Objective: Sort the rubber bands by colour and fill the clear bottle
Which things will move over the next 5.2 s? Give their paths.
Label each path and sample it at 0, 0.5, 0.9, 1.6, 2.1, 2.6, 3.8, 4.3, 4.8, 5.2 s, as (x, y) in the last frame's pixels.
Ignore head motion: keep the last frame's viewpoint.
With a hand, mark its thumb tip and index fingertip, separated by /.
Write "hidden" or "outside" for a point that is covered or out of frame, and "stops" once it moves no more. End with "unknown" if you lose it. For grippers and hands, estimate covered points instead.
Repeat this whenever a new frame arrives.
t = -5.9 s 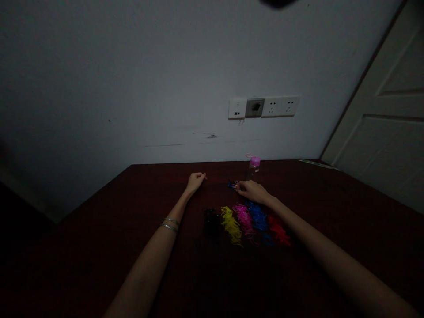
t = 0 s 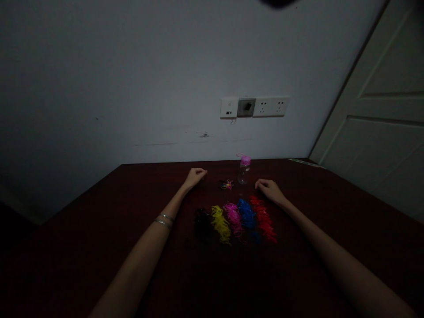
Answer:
pink rubber band: hidden hidden hidden (231, 187) (231, 199) hidden hidden hidden hidden hidden
black rubber band: hidden hidden hidden hidden hidden hidden (219, 185) (205, 195) hidden hidden
left hand: (207, 172)/(207, 176) (202, 172)/(202, 177) (201, 171)/(202, 177) (199, 171)/(201, 176) (199, 171)/(201, 176) (209, 183)/(209, 184) (217, 186)/(219, 187) (204, 194)/(205, 195) (197, 204)/(200, 202) (191, 188)/(195, 186)
right hand: (260, 186)/(257, 189) (258, 187)/(255, 191) (234, 189)/(233, 188) (233, 188)/(235, 189) (233, 197)/(232, 199) (256, 181)/(258, 188) stops

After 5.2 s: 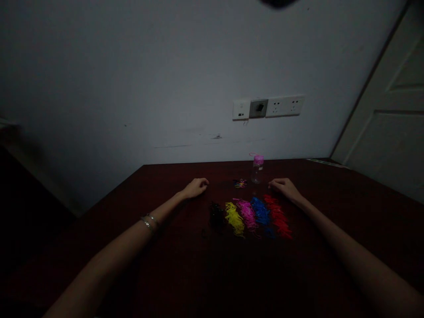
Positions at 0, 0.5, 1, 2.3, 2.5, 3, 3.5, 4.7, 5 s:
pink rubber band: hidden hidden hidden hidden (245, 184) (244, 193) hidden hidden hidden
left hand: (205, 187)/(209, 185) (208, 177)/(209, 177) (210, 179)/(210, 178) (209, 178)/(210, 178) (209, 179)/(210, 178) (209, 179)/(210, 178) (210, 179)/(210, 178) (233, 186)/(235, 184) (234, 185)/(235, 185)
right hand: (270, 183)/(270, 189) (270, 184)/(270, 190) (266, 185)/(265, 189) (244, 186)/(245, 186) (247, 186)/(248, 186) (247, 192)/(247, 194) (252, 194)/(251, 195) (272, 182)/(274, 189) (272, 183)/(274, 190)

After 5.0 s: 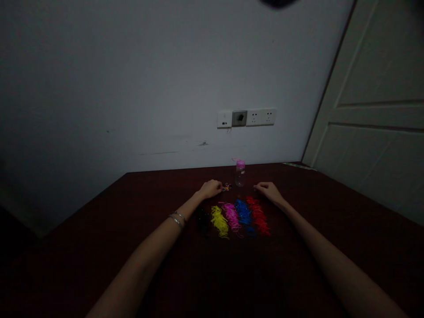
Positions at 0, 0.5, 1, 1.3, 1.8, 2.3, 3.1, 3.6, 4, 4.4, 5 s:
yellow rubber band: hidden (222, 188) (222, 189) (215, 202) hidden hidden hidden hidden hidden hidden hidden
blue rubber band: hidden hidden hidden hidden hidden hidden hidden hidden (222, 188) (223, 188) (238, 197)
left hand: (220, 190)/(221, 190) (221, 190)/(221, 191) (218, 192)/(220, 194) (211, 202)/(213, 203) (213, 200)/(213, 201) (194, 178)/(194, 183) stops
right hand: (254, 186)/(256, 193) (254, 187)/(256, 193) (254, 187)/(257, 193) (255, 187)/(257, 194) (255, 188)/(257, 194) (254, 188)/(257, 194) (242, 190)/(244, 194) (225, 190)/(224, 188) (225, 191)/(223, 189) (225, 190)/(224, 190) (240, 195)/(238, 197)

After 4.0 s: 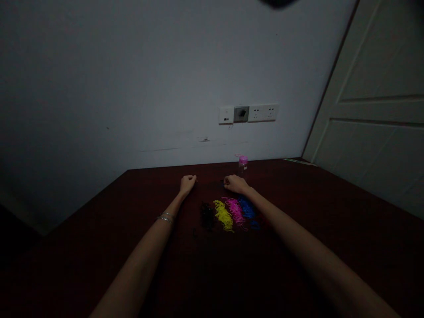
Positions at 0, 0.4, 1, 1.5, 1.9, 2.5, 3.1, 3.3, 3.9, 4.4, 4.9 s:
blue rubber band: (224, 184) (225, 184) (240, 192) hidden hidden hidden hidden hidden hidden hidden hidden
black rubber band: hidden hidden hidden hidden hidden hidden hidden (221, 180) (204, 187) (205, 202) hidden
left hand: (195, 176)/(197, 182) (195, 177)/(197, 182) (195, 177)/(197, 182) (196, 178)/(197, 182) (196, 177)/(197, 182) (211, 180)/(210, 179) (220, 180)/(220, 181) (219, 179)/(219, 180) (202, 187)/(204, 188) (201, 200)/(204, 202) (202, 178)/(201, 181)
right hand: (227, 186)/(225, 185) (227, 186)/(226, 186) (242, 191)/(240, 192) (250, 186)/(250, 189) (258, 184)/(258, 188) stops

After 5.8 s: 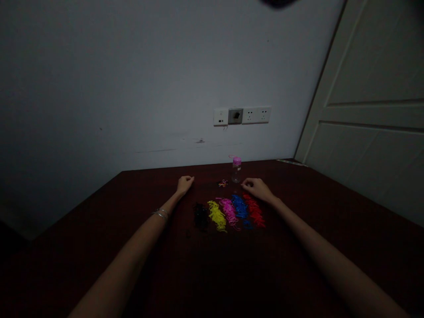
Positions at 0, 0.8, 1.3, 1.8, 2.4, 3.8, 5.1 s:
yellow rubber band: hidden hidden (227, 185) (227, 185) (215, 203) hidden hidden
yellow rubber band: hidden hidden hidden hidden hidden (221, 185) (219, 195)
left hand: (194, 177)/(194, 182) (194, 177)/(194, 182) (194, 178)/(194, 182) (194, 178)/(194, 182) (194, 178)/(194, 183) (217, 186)/(217, 186) (216, 195)/(217, 196)
right hand: (243, 186)/(243, 188) (224, 186)/(227, 186) (227, 186)/(228, 187) (228, 186)/(229, 187) (218, 203)/(216, 203) (249, 184)/(250, 189) (249, 185)/(250, 190)

